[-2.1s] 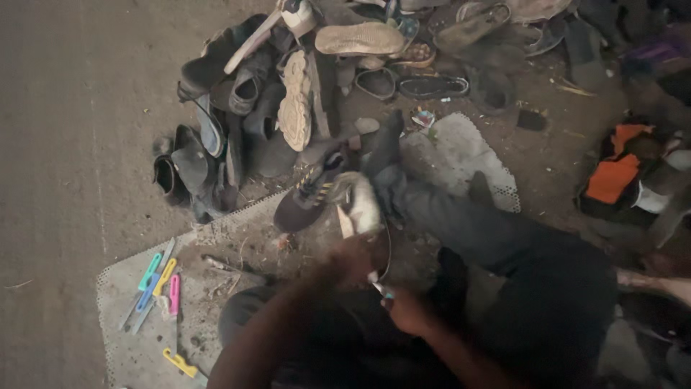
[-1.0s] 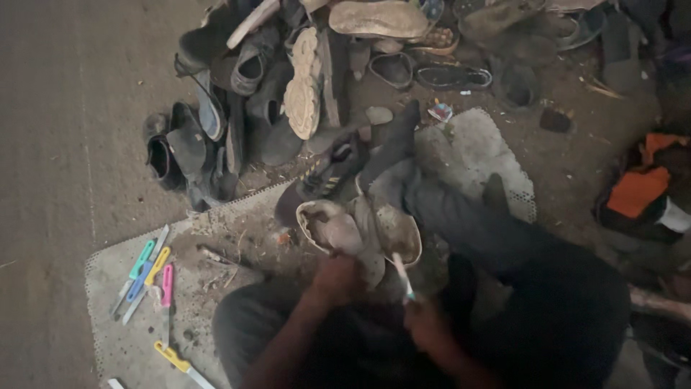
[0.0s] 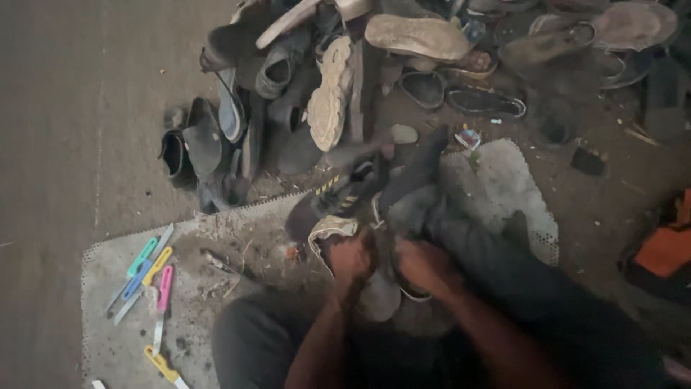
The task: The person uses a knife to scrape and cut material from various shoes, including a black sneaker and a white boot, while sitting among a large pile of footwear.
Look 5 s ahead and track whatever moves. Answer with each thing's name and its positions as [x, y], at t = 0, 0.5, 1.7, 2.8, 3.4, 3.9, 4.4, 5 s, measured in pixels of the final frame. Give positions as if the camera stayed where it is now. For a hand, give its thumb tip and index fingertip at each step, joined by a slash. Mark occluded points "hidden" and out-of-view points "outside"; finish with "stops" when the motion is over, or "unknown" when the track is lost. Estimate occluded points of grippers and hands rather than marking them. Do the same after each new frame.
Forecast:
teal-handled knife: [391, 240] [400, 275] [438, 271] [433, 254] [438, 262] [419, 291] [369, 255] [375, 272]
white boot: [367, 259] [369, 257] [400, 239] hidden hidden hidden hidden hidden
black sneaker with yellow stripes: [338, 194] [338, 194] [338, 194] [369, 199] [380, 235] [372, 226] stops
left hand: [365, 243]/[365, 225] [347, 255]/[340, 229] [395, 247]/[384, 251] [384, 233]/[341, 210] [362, 251]/[361, 237] [356, 257]/[354, 250] [355, 260]/[352, 253] [352, 253]/[350, 250]
right hand: [401, 253]/[402, 251] [415, 291]/[415, 288] [431, 288]/[442, 284] [428, 273]/[425, 271] [449, 292]/[441, 280] [428, 315]/[431, 303] [376, 272]/[377, 267] [384, 295]/[384, 283]

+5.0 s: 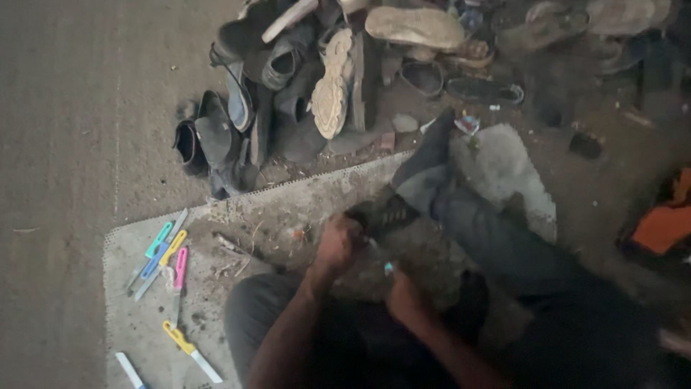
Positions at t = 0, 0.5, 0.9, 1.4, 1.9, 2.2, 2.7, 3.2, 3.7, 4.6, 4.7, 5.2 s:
teal-handled knife: [382, 259] [370, 255] [372, 276] [395, 279] [410, 264] [396, 273] [397, 267] [389, 293] [401, 295] [404, 258] [410, 249] [500, 245]
black sneaker with yellow stripes: [378, 217] [378, 218] [382, 219] [398, 216] [403, 217] [399, 219] [399, 218] [402, 226] [406, 222] [400, 233] stops
left hand: [359, 239]/[357, 237] [362, 242]/[361, 237] [372, 241]/[367, 239] [391, 243]/[389, 244] [388, 241]/[387, 251] [384, 243]/[390, 249] [378, 242]/[382, 241] [376, 244]/[378, 243] [377, 284]/[380, 273] [380, 305]/[389, 285] [381, 304]/[387, 285] [377, 297]/[384, 278]
right hand: [391, 281]/[391, 270] [372, 267]/[372, 264] [374, 296]/[373, 295] [388, 287]/[391, 282] [407, 291]/[404, 293] [389, 284]/[387, 287] [393, 284]/[392, 295] [383, 308]/[381, 310] [399, 308]/[396, 316] [410, 260]/[403, 255] [409, 255]/[407, 250] [465, 246]/[456, 247]

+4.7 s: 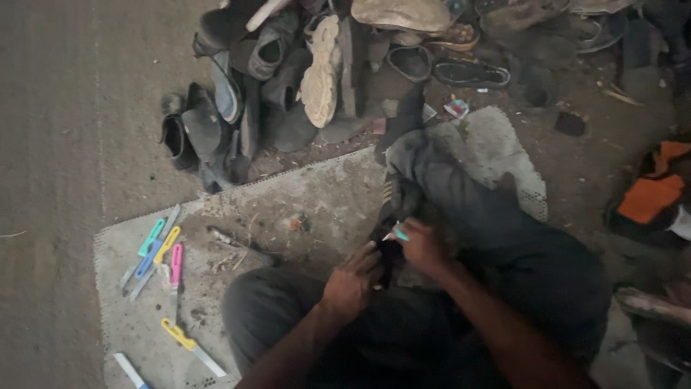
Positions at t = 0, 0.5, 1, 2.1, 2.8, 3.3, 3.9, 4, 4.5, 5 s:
teal-handled knife: [401, 233] [491, 222] hidden [399, 230] [387, 241] [383, 253] [397, 216] [391, 215] [375, 220] [372, 252]
black sneaker with yellow stripes: [393, 216] [391, 213] [395, 209] [364, 178] [363, 177] [364, 176] [346, 222] [342, 221] [345, 210] [336, 210]
left hand: [375, 288]/[381, 270] [371, 282]/[378, 263] [378, 264]/[382, 252] [384, 218]/[384, 209] [381, 203]/[381, 202] [380, 228]/[387, 212] [373, 217]/[373, 210] [371, 213]/[372, 207] [367, 205]/[362, 203] [350, 210]/[357, 197]
right hand: [400, 239]/[398, 235] [457, 225]/[448, 226] [587, 242]/[570, 244] [400, 234]/[402, 227] [383, 252]/[381, 248] [386, 251]/[378, 253] [398, 225]/[400, 221] [391, 220]/[394, 217] [373, 239]/[376, 239] [370, 249]/[372, 252]

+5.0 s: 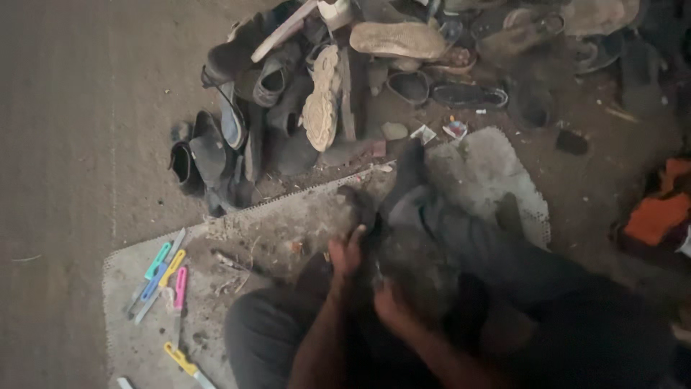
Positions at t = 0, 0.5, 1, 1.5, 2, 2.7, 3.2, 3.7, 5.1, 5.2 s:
teal-handled knife: [379, 274] [383, 255] [379, 232] [376, 246] [389, 281] [375, 264] [384, 271] [381, 262] [382, 318] [390, 310]
black sneaker with yellow stripes: [341, 232] [347, 224] [353, 222] [351, 220] [357, 227] [355, 228] [351, 231] [355, 233] [363, 229] [365, 227]
left hand: [356, 233]/[363, 219] [357, 211]/[352, 215] [359, 210]/[360, 222] [348, 214]/[346, 225] [375, 236]/[346, 228] [356, 247]/[360, 238] [352, 241]/[351, 229] [353, 242]/[350, 230] [369, 262]/[339, 244] [374, 269]/[344, 254]
right hand: [377, 271]/[378, 274] [380, 259]/[384, 261] [381, 243]/[384, 247] [378, 263]/[380, 262] [388, 281]/[392, 286] [380, 281]/[387, 273] [390, 287]/[394, 289] [383, 271]/[385, 266] [379, 321]/[380, 328] [385, 310]/[388, 314]

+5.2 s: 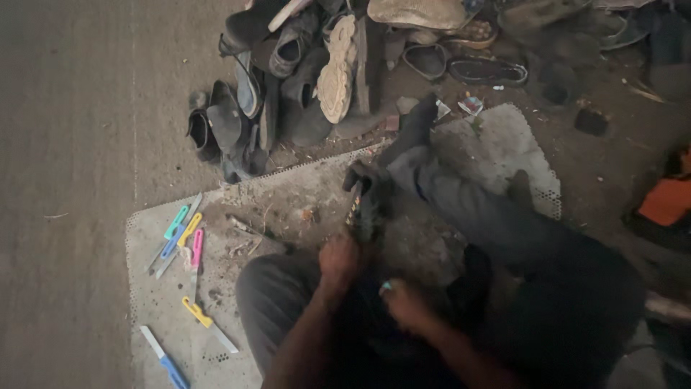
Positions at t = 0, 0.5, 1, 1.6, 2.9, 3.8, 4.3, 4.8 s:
teal-handled knife: [387, 286] [416, 247] [416, 271] [431, 289] [410, 271] [438, 200] [580, 235] [398, 189]
black sneaker with yellow stripes: [365, 205] [386, 197] [390, 200] [400, 199] [394, 201] [350, 214] [373, 208] [374, 209]
yellowish shoelace: hidden hidden [409, 194] [418, 197] [413, 205] [410, 219] hidden hidden
left hand: [372, 247]/[343, 231] [401, 227]/[387, 233] [407, 229]/[394, 241] [414, 232]/[412, 233] [405, 236]/[407, 241] [332, 213]/[322, 210] [373, 195]/[367, 171] [382, 198]/[357, 171]
right hand: [382, 286]/[385, 291] [419, 251]/[420, 255] [416, 280]/[417, 287] [421, 295]/[422, 295] [408, 281]/[404, 285] [412, 234]/[417, 226] [509, 254]/[507, 252] [409, 202]/[406, 192]

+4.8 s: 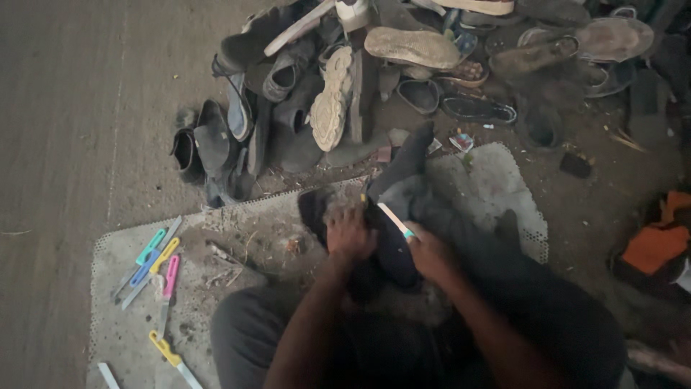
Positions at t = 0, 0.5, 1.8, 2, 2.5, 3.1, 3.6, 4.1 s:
teal-handled knife: [398, 223] [375, 212] [390, 241] [362, 219] [378, 223] [374, 228] [371, 238] [369, 241]
black sneaker with yellow stripes: [373, 240] [361, 246] [363, 258] [363, 258] [361, 249] [361, 265] [361, 270] [366, 276]
left hand: [382, 230]/[358, 201] [356, 215]/[333, 200] [359, 233]/[352, 229] [359, 234]/[355, 230] [338, 240]/[328, 235] [368, 238]/[359, 236] [352, 259]/[348, 265] [359, 287]/[357, 280]
right hand: [409, 237]/[406, 225] [378, 220]/[373, 208] [395, 254]/[384, 231] [389, 246]/[377, 226] [387, 239]/[378, 223] [386, 241]/[377, 226] [388, 254]/[386, 251] [390, 258]/[386, 252]

